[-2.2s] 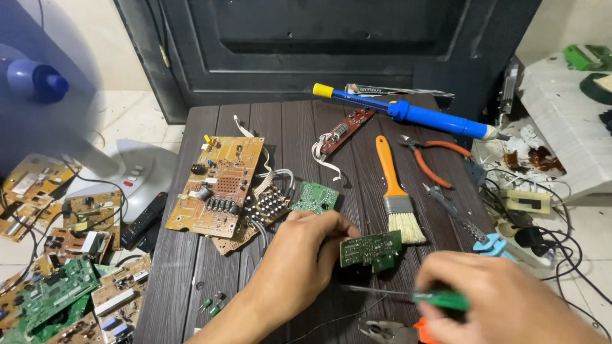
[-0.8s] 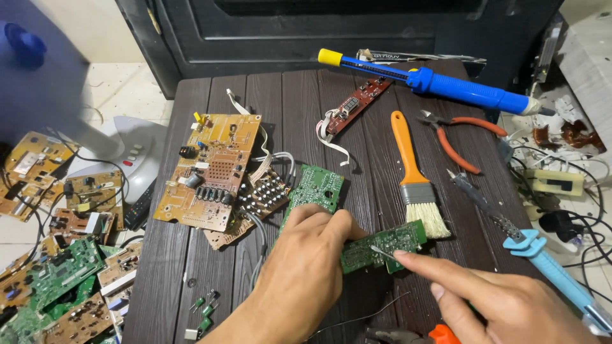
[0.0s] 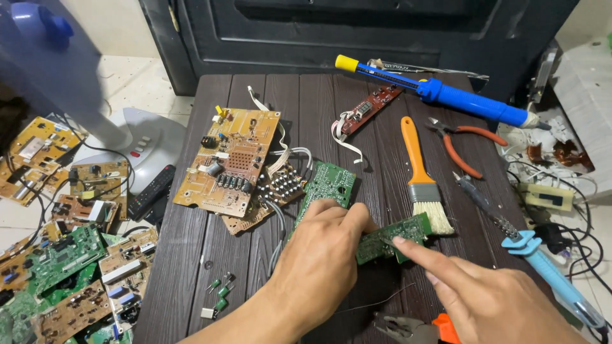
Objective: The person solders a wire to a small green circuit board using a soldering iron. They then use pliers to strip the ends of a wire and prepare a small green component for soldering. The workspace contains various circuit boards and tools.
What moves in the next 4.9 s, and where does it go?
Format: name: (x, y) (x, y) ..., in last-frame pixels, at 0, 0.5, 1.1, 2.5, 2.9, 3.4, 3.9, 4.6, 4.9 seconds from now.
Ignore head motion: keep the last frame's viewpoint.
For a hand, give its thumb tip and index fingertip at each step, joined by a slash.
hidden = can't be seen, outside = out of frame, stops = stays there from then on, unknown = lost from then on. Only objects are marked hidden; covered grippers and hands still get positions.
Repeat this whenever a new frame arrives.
small green circuit board: (393, 239) (393, 238) (398, 245) (400, 233) (399, 232) (400, 230) (395, 226) stops
green-handled screwdriver: (390, 245) (389, 243) (434, 232) (430, 255) (413, 246) (409, 246) (404, 242) (441, 246) (438, 260)
left hand: (333, 247)/(365, 233) (333, 248)/(364, 235) (349, 234)/(378, 226) (392, 254)/(393, 241) (394, 254)/(396, 239) (394, 251)/(402, 231) (387, 249)/(394, 243) stops
right hand: (436, 286)/(395, 239) (448, 292)/(398, 237) (461, 252)/(439, 226) (449, 271)/(427, 239) (451, 264)/(418, 239) (454, 264)/(417, 235) (471, 261)/(417, 232) (449, 262)/(418, 229) (441, 264)/(415, 232)

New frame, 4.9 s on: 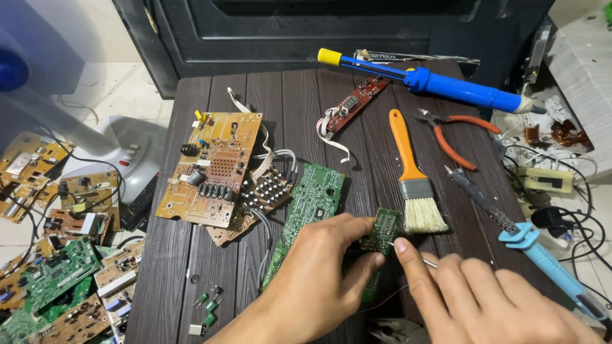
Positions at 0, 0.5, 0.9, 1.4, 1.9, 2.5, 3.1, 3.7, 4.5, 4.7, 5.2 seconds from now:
small green circuit board: (383, 231) (384, 231) (387, 240) (389, 272) (384, 288) (389, 247) (394, 260) (382, 253) (376, 244) stops
green-handled screwdriver: (430, 264) (400, 245) (424, 235) (442, 245) (434, 253) (403, 270) (433, 276) stops
light blue soldering iron: (520, 236) (520, 236) (520, 236) (520, 236) (520, 236) (520, 236) (534, 256) (523, 301) (482, 297) (482, 300) (486, 301)
left hand: (379, 256)/(380, 249) (379, 256)/(378, 250) (384, 258)/(382, 246) (397, 309)/(409, 245) outside/(401, 282) (381, 263)/(402, 212) (377, 278)/(395, 234) (368, 273)/(372, 266) stops
right hand: (434, 268)/(406, 235) (429, 262)/(398, 242) (431, 249)/(417, 232) (408, 279)/(397, 268) (407, 290)/(405, 296) (421, 286)/(403, 262) (507, 270)/(544, 233) (542, 304)/(535, 276) (493, 310)/(501, 275) (495, 311)/(501, 282) (502, 311)/(506, 279)

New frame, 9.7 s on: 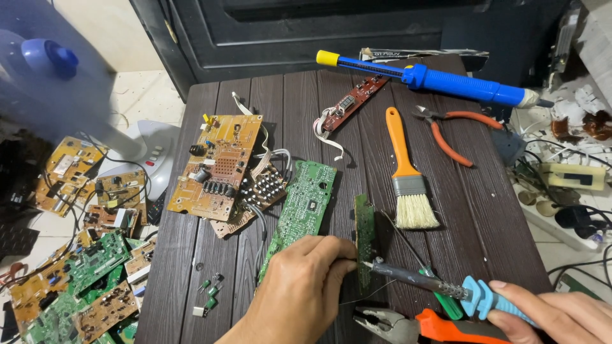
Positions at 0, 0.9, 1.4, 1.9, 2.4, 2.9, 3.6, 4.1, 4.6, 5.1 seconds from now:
left hand: (349, 259)/(351, 258) (347, 262)/(346, 265) (340, 264)/(344, 254) (344, 265)/(347, 253) (347, 266)/(348, 254) (338, 260)/(344, 271) (348, 261)/(345, 271) (335, 259)/(340, 278) stops

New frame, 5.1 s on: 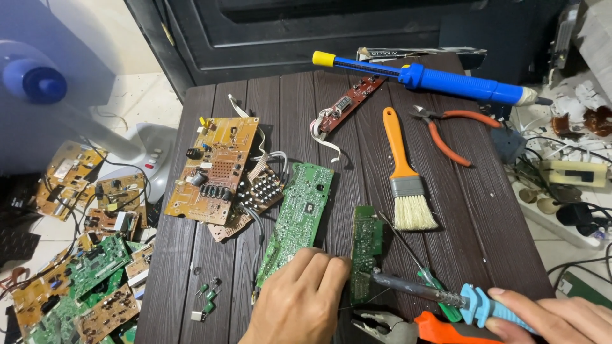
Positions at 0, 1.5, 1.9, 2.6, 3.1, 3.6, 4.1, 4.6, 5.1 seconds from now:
small green circuit board: (365, 252) (356, 250) (356, 251) (354, 251) (353, 252) (353, 253) (351, 252) stops
left hand: (329, 264)/(337, 278) (349, 263)/(338, 287) (348, 267)/(338, 290) (346, 270)/(335, 295) (345, 270)/(336, 301) (343, 272)/(334, 298) (338, 271)/(333, 299) (339, 278)/(331, 301) (339, 273)/(332, 300)
right hand: (492, 316)/(496, 286) (499, 319)/(500, 290) (497, 318)/(498, 287) (493, 317)/(497, 288) (492, 320)/(501, 291) (505, 318)/(504, 294) (495, 321)/(498, 291) (498, 322)/(498, 295) (503, 328)/(496, 295)

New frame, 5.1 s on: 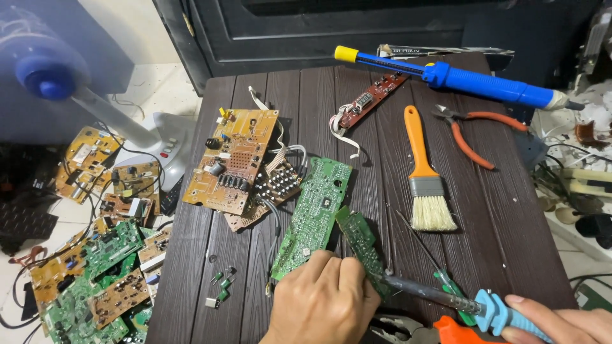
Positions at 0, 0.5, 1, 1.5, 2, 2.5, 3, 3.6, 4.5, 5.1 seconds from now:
right hand: (515, 336)/(509, 302) (515, 323)/(514, 298) (514, 324)/(513, 297) (516, 325)/(513, 299) (521, 330)/(511, 304) (518, 330)/(512, 301) (519, 333)/(510, 303) (513, 332)/(510, 303) (512, 325)/(512, 300) (512, 325)/(511, 298)

